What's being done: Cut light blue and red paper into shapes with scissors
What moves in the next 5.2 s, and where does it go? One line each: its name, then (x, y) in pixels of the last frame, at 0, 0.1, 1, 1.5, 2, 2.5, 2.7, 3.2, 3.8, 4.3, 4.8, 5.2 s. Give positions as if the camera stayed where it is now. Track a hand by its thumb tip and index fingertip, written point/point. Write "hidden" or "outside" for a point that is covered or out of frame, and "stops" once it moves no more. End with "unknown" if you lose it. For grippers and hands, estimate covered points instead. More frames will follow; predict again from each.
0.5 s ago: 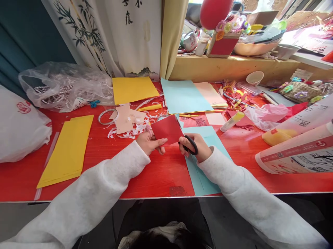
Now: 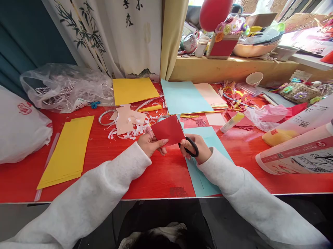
black-handled scissors: (186, 140) (187, 140) (190, 134) (193, 132) (187, 133) (174, 141) (177, 138) (173, 141) (173, 142) (173, 141) (173, 145) (173, 145)
red paper square: (168, 131) (168, 131) (156, 129) (166, 134) (169, 149) (170, 159) stops
small light blue paper scrap: (178, 118) (179, 118) (181, 115) (196, 111) (183, 116) hidden hidden hidden hidden hidden hidden hidden
left hand: (171, 140)/(168, 138) (171, 139)/(168, 137) (153, 136)/(146, 140) (166, 143)/(164, 136) (166, 147)/(162, 148) (164, 132)/(161, 135) (149, 120)/(148, 121) (164, 132)/(161, 129) (168, 135)/(163, 136) (164, 134)/(163, 127) (160, 143)/(165, 144) (162, 136)/(163, 137)
right hand: (177, 141)/(185, 148) (177, 140)/(186, 148) (178, 142)/(184, 130) (179, 139)/(181, 128) (177, 138)/(186, 120) (180, 143)/(173, 127) (183, 142)/(178, 124) (179, 147)/(173, 127) (178, 147)/(172, 129) (177, 146)/(175, 127) (178, 151)/(170, 131) (175, 153)/(169, 132)

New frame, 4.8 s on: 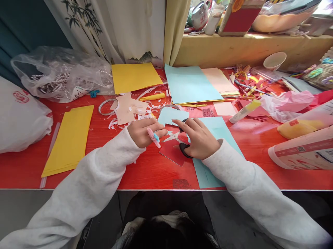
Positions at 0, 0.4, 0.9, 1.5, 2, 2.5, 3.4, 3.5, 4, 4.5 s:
black-handled scissors: (176, 136) (177, 136) (180, 142) (183, 145) (183, 147) (183, 150) (182, 139) (182, 139) (181, 141) (181, 142)
small light blue paper scrap: hidden hidden hidden (168, 135) (166, 140) (166, 143) (171, 133) (170, 134) (168, 139) (172, 140)
left hand: (162, 133)/(168, 135) (164, 126)/(166, 127) (166, 135)/(167, 137) (173, 141)/(170, 138) (176, 148)/(168, 142) (175, 153)/(168, 146) (164, 134)/(167, 135) (165, 132)/(167, 132) (167, 135)/(167, 134) (164, 138)/(169, 139)
right hand: (182, 142)/(173, 121) (178, 145)/(172, 122) (175, 159)/(168, 134) (193, 151)/(174, 158) (194, 154)/(176, 163) (200, 160)/(174, 164) (190, 142)/(182, 124) (191, 142)/(182, 124) (190, 142)/(181, 126) (190, 141)/(181, 127)

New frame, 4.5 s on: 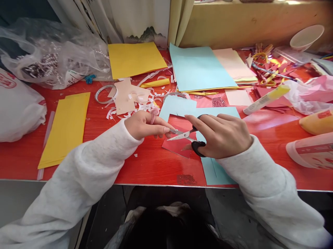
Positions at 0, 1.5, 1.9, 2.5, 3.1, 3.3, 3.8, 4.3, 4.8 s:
black-handled scissors: (188, 135) (185, 140) (185, 140) (184, 141) stops
small light blue paper scrap: (177, 132) (178, 124) stops
left hand: (169, 131)/(174, 131) (170, 136)/(169, 139) (172, 137)/(171, 139) (166, 138)/(171, 139) (168, 137)/(171, 137) (169, 137)/(171, 137) (163, 140)/(171, 139) (162, 139)/(166, 140) (167, 138)/(165, 141)
right hand: (198, 134)/(188, 117) (192, 137)/(187, 122) (196, 135)/(186, 122) (197, 136)/(184, 123) (198, 135)/(185, 122) (198, 135)/(185, 123) (197, 137)/(182, 125) stops

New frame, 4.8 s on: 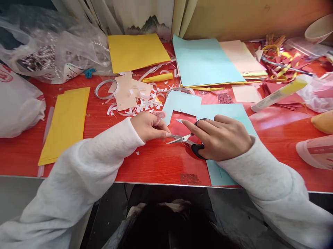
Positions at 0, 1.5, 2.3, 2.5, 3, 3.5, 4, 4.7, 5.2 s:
left hand: (170, 136)/(168, 139) (171, 135)/(174, 136) (167, 137)/(176, 137) (172, 138)/(178, 137) (174, 134)/(173, 137) (172, 131)/(174, 133) (173, 128)/(174, 133) stops
right hand: (200, 135)/(187, 123) (202, 137)/(185, 124) (197, 138)/(186, 127) (196, 140)/(186, 127) (195, 141)/(186, 129) (195, 141)/(188, 131) (197, 141)/(191, 133) (200, 142)/(193, 136) (200, 142)/(193, 135)

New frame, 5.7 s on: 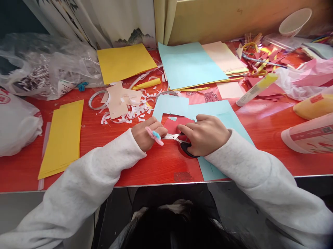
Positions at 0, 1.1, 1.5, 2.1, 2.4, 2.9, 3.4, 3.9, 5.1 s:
left hand: (161, 131)/(163, 136) (160, 137)/(160, 139) (161, 137)/(160, 140) (159, 140)/(161, 140) (161, 140)/(161, 142) (161, 140)/(161, 142) (159, 140)/(163, 141) (155, 135)/(161, 134) (159, 140)/(161, 139)
right hand: (190, 140)/(184, 134) (185, 135)/(181, 133) (185, 135)/(181, 134) (185, 135)/(176, 129) (184, 135)/(177, 129) (187, 134)/(177, 129) (187, 135)/(175, 129) (186, 136)/(177, 131) (185, 137)/(176, 132)

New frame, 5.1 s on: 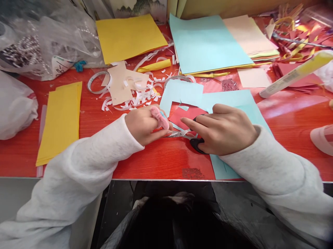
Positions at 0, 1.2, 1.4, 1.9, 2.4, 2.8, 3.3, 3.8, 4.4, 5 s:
black-handled scissors: (185, 134) (252, 101) (247, 102) (246, 102) (234, 107) (222, 117) (226, 117) (207, 126) (205, 127) (203, 129)
left hand: (169, 132)/(170, 131) (165, 97)/(168, 112) (165, 99)/(168, 112) (167, 100)/(169, 113) (172, 105)/(172, 117) (172, 107)/(173, 118) (172, 108)/(174, 115) (195, 118)/(196, 116) (195, 118)/(193, 121) (192, 119)/(193, 121)

